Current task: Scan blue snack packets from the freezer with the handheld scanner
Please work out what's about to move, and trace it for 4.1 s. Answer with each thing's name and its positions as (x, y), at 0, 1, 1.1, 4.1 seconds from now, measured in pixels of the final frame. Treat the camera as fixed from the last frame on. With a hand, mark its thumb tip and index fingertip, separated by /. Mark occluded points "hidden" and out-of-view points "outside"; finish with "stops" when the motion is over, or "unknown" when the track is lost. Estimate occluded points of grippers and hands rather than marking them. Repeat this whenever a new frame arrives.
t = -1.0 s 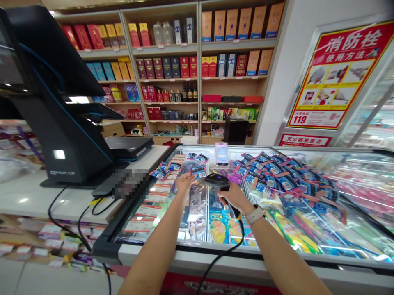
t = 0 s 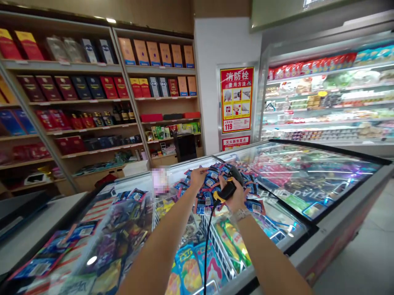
black and yellow handheld barcode scanner: (230, 185) (151, 232) (148, 238) (191, 204)
blue snack packet with pink ends: (59, 241) (59, 241) (60, 248) (160, 201)
right hand: (231, 178)/(230, 177) (145, 220)/(148, 220) (141, 226)/(144, 225) (188, 195)/(189, 196)

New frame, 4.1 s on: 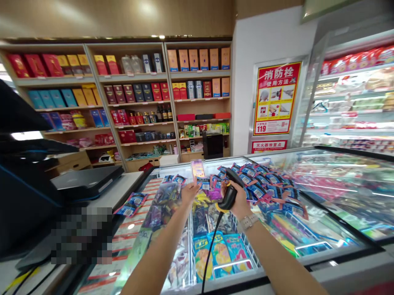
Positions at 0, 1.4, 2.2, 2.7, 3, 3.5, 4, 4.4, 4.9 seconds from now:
black and yellow handheld barcode scanner: (230, 190) (192, 209) (198, 210) (204, 207) (197, 208) (197, 207) (234, 192) stops
blue snack packet with pink ends: (126, 211) hidden (182, 198) (178, 198) (178, 198) (177, 199) (209, 189) (223, 181) hidden
left hand: (202, 184)/(199, 187) (137, 212)/(138, 204) (183, 200)/(179, 198) (175, 199)/(172, 204) (174, 199)/(172, 203) (173, 199)/(171, 203) (207, 187)/(204, 186) (221, 178)/(222, 176) (206, 176)/(207, 174)
right hand: (228, 182)/(229, 183) (189, 199)/(188, 202) (195, 202)/(194, 198) (198, 202)/(198, 202) (190, 211)/(197, 220) (189, 211)/(197, 220) (230, 185)/(234, 186) (229, 184)/(230, 185) (228, 188)/(231, 186)

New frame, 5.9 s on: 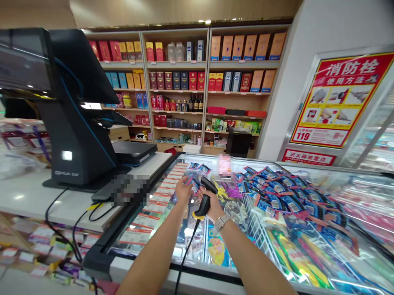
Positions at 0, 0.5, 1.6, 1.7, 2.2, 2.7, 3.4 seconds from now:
black and yellow handheld barcode scanner: (206, 197) (214, 195) (212, 190) (212, 190) (269, 194) (317, 206) (311, 202)
blue snack packet with pink ends: (194, 184) (200, 181) (193, 180) (193, 180) (239, 180) (297, 183) hidden
left hand: (194, 182)/(190, 177) (200, 182)/(198, 185) (191, 179)/(191, 185) (190, 179)/(190, 186) (238, 177)/(235, 180) (297, 181)/(292, 184) (272, 166)/(272, 163)
right hand: (202, 188)/(204, 188) (212, 186)/(211, 185) (206, 195)/(213, 201) (205, 195)/(213, 202) (270, 185)/(269, 187) (322, 198)/(321, 198) (310, 193)/(311, 190)

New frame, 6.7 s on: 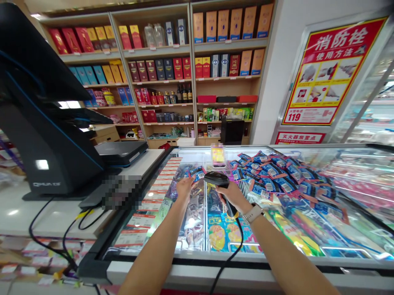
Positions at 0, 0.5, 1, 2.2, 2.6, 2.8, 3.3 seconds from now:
black and yellow handheld barcode scanner: (221, 185) (274, 184) (274, 189) (213, 195) (218, 192) (214, 197) (220, 189)
blue snack packet with pink ends: (198, 175) (226, 170) (252, 165) hidden hidden hidden hidden
blue snack packet with pink ends: (202, 158) (202, 158) (202, 158) (198, 177) (203, 180) (200, 176) (203, 177)
right hand: (215, 189)/(220, 195) (278, 179)/(274, 178) (279, 184)/(276, 181) (211, 187)/(211, 183) (217, 184)/(215, 180) (211, 188)/(209, 185) (218, 181)/(215, 179)

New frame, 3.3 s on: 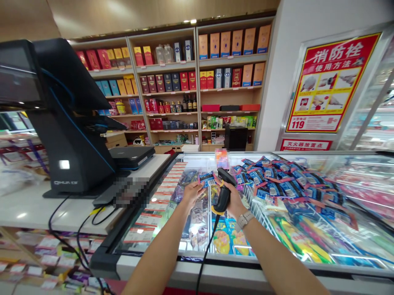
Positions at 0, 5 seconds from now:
black and yellow handheld barcode scanner: (224, 191) (247, 184)
blue snack packet with pink ends: (207, 179) (222, 174)
left hand: (206, 182)/(203, 183) (220, 175)/(215, 176)
right hand: (223, 183)/(219, 181) (239, 176)/(240, 179)

